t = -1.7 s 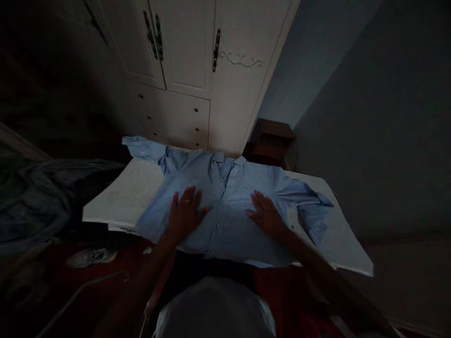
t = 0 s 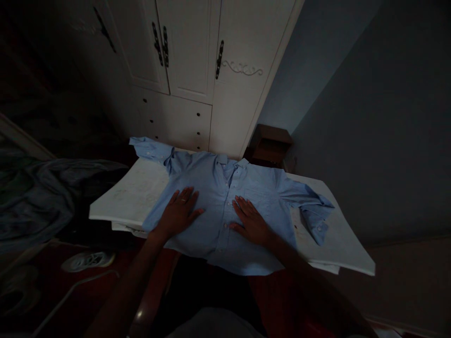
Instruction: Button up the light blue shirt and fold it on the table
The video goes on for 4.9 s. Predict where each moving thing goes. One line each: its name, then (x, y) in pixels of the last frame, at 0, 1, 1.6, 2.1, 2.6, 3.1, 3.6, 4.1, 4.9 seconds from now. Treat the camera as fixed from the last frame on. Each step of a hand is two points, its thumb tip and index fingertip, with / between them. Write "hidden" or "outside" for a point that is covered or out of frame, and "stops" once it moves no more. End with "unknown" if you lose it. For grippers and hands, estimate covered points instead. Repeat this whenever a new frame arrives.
light blue button-up shirt: (224, 212) (226, 203) stops
left hand: (201, 211)/(198, 194) (226, 176)/(223, 176) (226, 158)/(223, 160) (230, 170)/(231, 168) (228, 188)/(228, 188) (228, 186)/(230, 187) (227, 188)/(228, 188) (230, 185)/(231, 187) (233, 189)/(234, 189)
right hand: (230, 227)/(232, 202) (244, 184)/(228, 170) (235, 171)/(232, 173) (242, 177)/(231, 172) (239, 188)/(226, 185) (238, 187)/(230, 187) (237, 186)/(236, 189) (232, 186)/(232, 189) (233, 187)/(232, 189)

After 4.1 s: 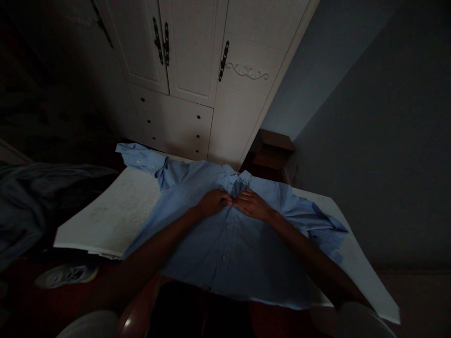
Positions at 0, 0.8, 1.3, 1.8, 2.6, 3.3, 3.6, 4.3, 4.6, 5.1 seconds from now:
left hand: (231, 202)/(232, 204) (234, 209)/(235, 208) (230, 204)/(234, 205) (228, 204)/(233, 204) (228, 204)/(233, 205) (229, 204)/(233, 204) (229, 204)/(233, 207) (234, 201)/(233, 189) (230, 201)/(228, 193) (228, 202)/(229, 201)

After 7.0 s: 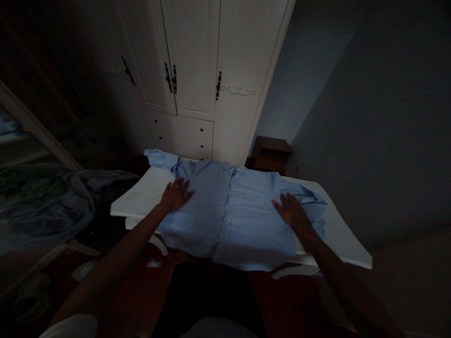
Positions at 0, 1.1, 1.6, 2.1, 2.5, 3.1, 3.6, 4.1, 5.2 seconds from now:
light blue button-up shirt: (225, 208) (230, 207) (229, 212) (231, 209) (233, 204) stops
left hand: (192, 191)/(188, 182) (221, 231)/(217, 207) (217, 213)/(215, 207) (230, 180)/(236, 176) (233, 174)/(232, 174) (232, 172)/(232, 173) (233, 171)/(231, 167) (231, 185)/(231, 188) (235, 187)/(235, 186)
right hand: (274, 202)/(281, 194) (249, 244)/(252, 218) (255, 237)/(252, 216) (239, 177)/(231, 167) (240, 174)/(236, 174) (244, 171)/(241, 171) (240, 176)/(231, 172) (237, 186)/(232, 187) (234, 186)/(232, 186)

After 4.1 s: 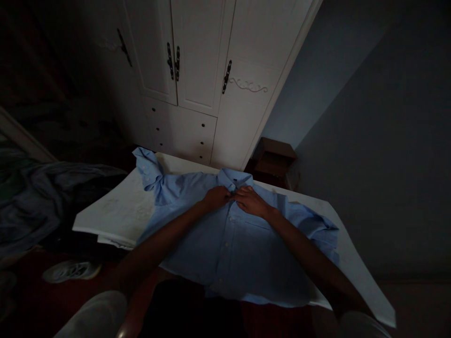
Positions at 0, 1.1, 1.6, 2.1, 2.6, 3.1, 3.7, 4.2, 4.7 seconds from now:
right hand: (237, 201)/(231, 201) (235, 200)/(232, 199) (235, 200)/(232, 195) (235, 199)/(232, 194) (240, 191)/(240, 196) (235, 200)/(235, 200) stops

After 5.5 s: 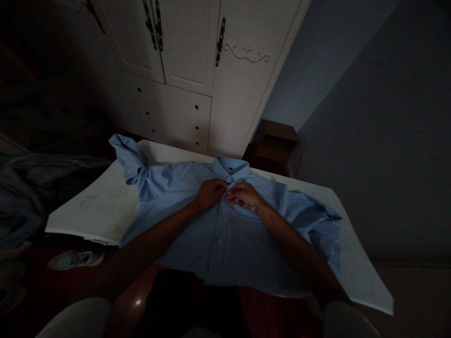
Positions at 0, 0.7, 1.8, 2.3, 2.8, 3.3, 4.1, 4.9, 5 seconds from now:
left hand: (225, 188)/(228, 191) (224, 188)/(226, 190) (224, 179)/(232, 175) (228, 173)/(227, 170) (228, 172)/(228, 170) (227, 173)/(229, 171) (226, 178)/(231, 173) (229, 179)/(231, 177) (229, 178)/(231, 177)
right hand: (227, 194)/(228, 194) (225, 192)/(229, 195) (238, 181)/(227, 169) (238, 174)/(236, 176) (238, 178)/(233, 178) (229, 177)/(229, 178) stops

